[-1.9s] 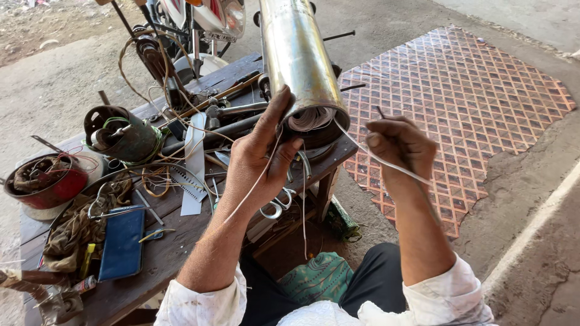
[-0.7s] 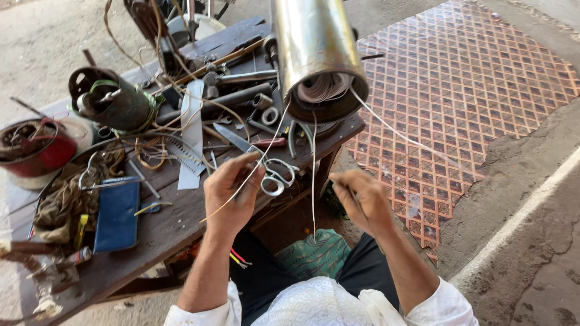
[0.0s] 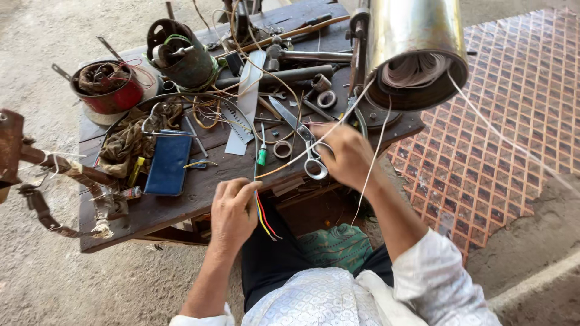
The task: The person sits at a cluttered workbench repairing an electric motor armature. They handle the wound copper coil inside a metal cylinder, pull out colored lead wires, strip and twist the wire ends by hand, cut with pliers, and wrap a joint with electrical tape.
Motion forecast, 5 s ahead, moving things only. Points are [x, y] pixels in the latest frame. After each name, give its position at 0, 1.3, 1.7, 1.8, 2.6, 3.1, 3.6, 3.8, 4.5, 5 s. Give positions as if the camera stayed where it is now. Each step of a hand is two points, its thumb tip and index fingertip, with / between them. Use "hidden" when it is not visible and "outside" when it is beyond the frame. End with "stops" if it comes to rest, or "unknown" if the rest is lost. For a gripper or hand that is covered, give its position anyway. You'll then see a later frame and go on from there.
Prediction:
metal motor cylinder with coil winding: [417, 50] [417, 50] [417, 50] [417, 50] [420, 58] [425, 58] [424, 62] [422, 65] [417, 78] [417, 70]
grey cable with red, yellow and blue wires: [248, 122] [304, 123] [308, 116] [306, 117] [310, 117] [325, 115] [331, 123] [330, 125] [312, 123] [302, 115]
left hand: [255, 198]/[261, 184] [332, 181]/[337, 171] [327, 190]/[337, 181] [319, 187]/[332, 186] [328, 172]/[339, 165] [331, 175]/[342, 170] [335, 180]/[342, 174] [334, 182]/[342, 176] [329, 191]/[337, 185] [314, 191]/[322, 184]
right hand: [318, 148]/[314, 128] [361, 180]/[363, 159] [374, 159]/[398, 139] [367, 155]/[393, 137] [438, 85]/[469, 58] [449, 82]/[475, 39] [448, 82]/[471, 42] [438, 86]/[467, 55] [429, 96]/[447, 78] [430, 96]/[451, 77]

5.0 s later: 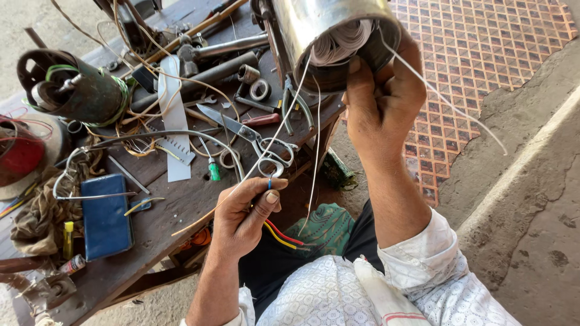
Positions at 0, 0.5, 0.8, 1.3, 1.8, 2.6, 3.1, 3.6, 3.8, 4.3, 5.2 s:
metal motor cylinder with coil winding: [335, 36] [327, 9] [334, 23] [333, 46] stops
grey cable with red, yellow and blue wires: [208, 138] [214, 137] [223, 141] [228, 138] [230, 140] [237, 136] [245, 143] [253, 143] [253, 144] [261, 144] [260, 138]
white lead wire: [317, 154] [317, 154] [317, 154] [317, 154] [317, 154] [352, 132] [353, 137] [351, 138] [351, 138] [350, 129] [346, 129]
left hand: [276, 194]/[282, 183] [289, 185]/[299, 173] [300, 177]/[308, 174] [299, 174]/[308, 160] [310, 170]/[316, 161] [329, 173]/[333, 164] [344, 199]/[346, 192] [365, 201]/[365, 190] [367, 200]/[364, 188] [367, 194]/[369, 177] [359, 184]/[359, 176]
right hand: [359, 59]/[373, 32] [365, 42]/outside [364, 46]/outside [357, 106]/[371, 94] [327, 164]/[326, 141] [346, 173]/[352, 170] [376, 168]/[385, 162] [379, 200]/[382, 193] [380, 199]/[384, 192] [376, 199]/[383, 194] [378, 179]/[383, 172]

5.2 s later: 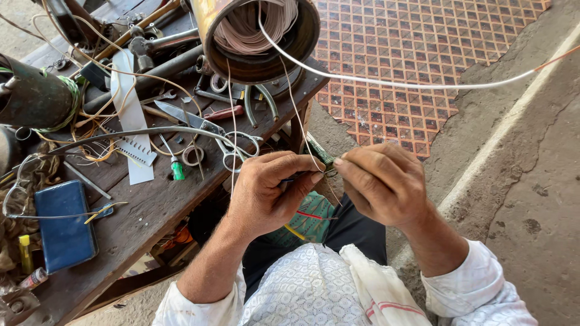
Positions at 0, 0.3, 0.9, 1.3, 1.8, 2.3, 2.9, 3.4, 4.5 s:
left hand: [320, 175]/[319, 167] [321, 173]/[320, 165] [315, 177]/[319, 168] [316, 175]/[322, 165] [313, 174]/[319, 164] [310, 178]/[314, 168] [308, 178]/[315, 167] stops
right hand: [340, 168]/[342, 161] [332, 173]/[333, 159] [351, 185]/[344, 158] [324, 178]/[333, 164] [325, 180]/[335, 165] [338, 179]/[337, 159] [327, 178]/[323, 171] [319, 181]/[328, 172] [336, 176]/[322, 176]

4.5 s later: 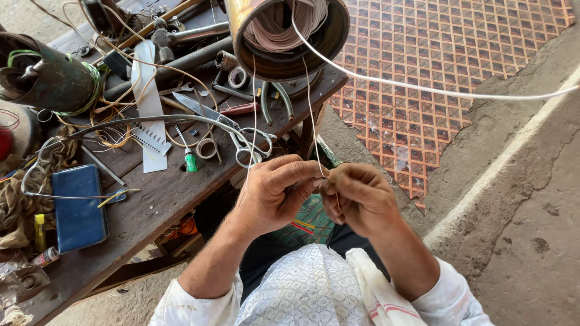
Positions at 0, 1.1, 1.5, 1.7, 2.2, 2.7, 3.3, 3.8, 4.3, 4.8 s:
grey cable with red, yellow and blue wires: [220, 124] [211, 124] [202, 125] [203, 124] [219, 124] [215, 124] stops
pliers with dark green handles: [274, 94] [274, 94] [265, 89] [292, 101] [360, 195] [353, 196] [353, 208] [349, 199] [357, 187] [353, 200]
left hand: [316, 179]/[321, 170] [314, 174]/[316, 160] [310, 165]/[320, 152] [315, 168]/[321, 156] [318, 165]/[317, 163] [318, 168]/[314, 169] [313, 176]/[317, 169] [307, 177]/[311, 170] stops
right hand: [347, 178]/[333, 177] [282, 113]/[292, 116] [255, 94]/[267, 83] [292, 104]/[289, 100] [357, 219]/[348, 201] [359, 225]/[353, 208] [370, 248]/[349, 210] [362, 219]/[354, 197] [356, 202]/[380, 189] [367, 238]/[353, 191]

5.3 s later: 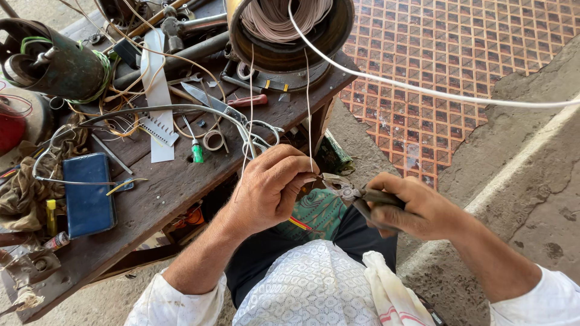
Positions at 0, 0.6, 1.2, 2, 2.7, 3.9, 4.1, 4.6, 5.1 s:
grey cable with red, yellow and blue wires: [222, 114] [221, 116] [223, 124] [222, 124] [227, 125] [208, 119] [204, 118] [202, 118] [208, 115]
pliers with dark green handles: [358, 196] [357, 188] [345, 178] [345, 183] [343, 175] [314, 120] [296, 107] [261, 88] [264, 90]
white lead wire: [309, 113] [307, 112] [303, 118] [300, 118] [292, 118] [285, 117] [294, 114] [292, 116] [317, 105]
left hand: [309, 175]/[313, 168] [311, 177]/[312, 169] [325, 189]/[326, 185] [319, 192]/[325, 188] [311, 182]/[316, 178] [290, 183]/[282, 158] [299, 180]/[293, 160] [304, 178]/[292, 161] [288, 222]/[294, 208]
right hand: [372, 220]/[364, 194] [363, 196]/[378, 189] [331, 174]/[341, 166] [326, 187]/[342, 163] [327, 191]/[341, 173] [319, 140]/[331, 132] [300, 127]/[310, 110] [275, 116]/[276, 92] [314, 175]/[301, 161]

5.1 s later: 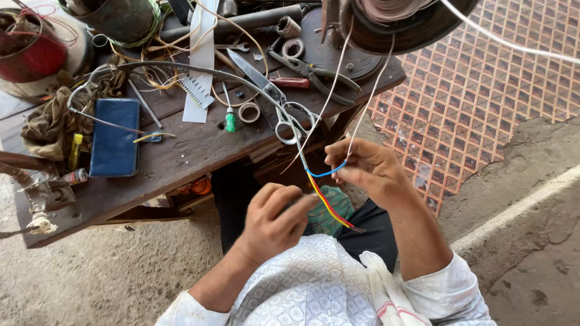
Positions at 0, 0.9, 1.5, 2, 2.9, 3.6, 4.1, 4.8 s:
grey cable with red, yellow and blue wires: [252, 86] [252, 84] [262, 91] [268, 95] [269, 96] [263, 92] [266, 94] [270, 95]
white lead wire: [370, 98] [399, 95] stops
white lead wire: [328, 100] [328, 100] [328, 98] [345, 93] [356, 84] [351, 99] stops
left hand: [306, 209]/[317, 196] [299, 190]/[304, 184] [301, 194]/[308, 186] [306, 194]/[309, 189] [305, 214]/[308, 206] [349, 168]/[357, 158] [357, 176]/[360, 165] [362, 164]/[369, 151]
right hand: [342, 168]/[331, 152] [382, 179]/[429, 140] [307, 141]/[326, 82] [341, 149]/[333, 121] [368, 131]/[358, 118] [365, 170]/[364, 161] [366, 180]/[367, 173] [370, 174]/[374, 166]

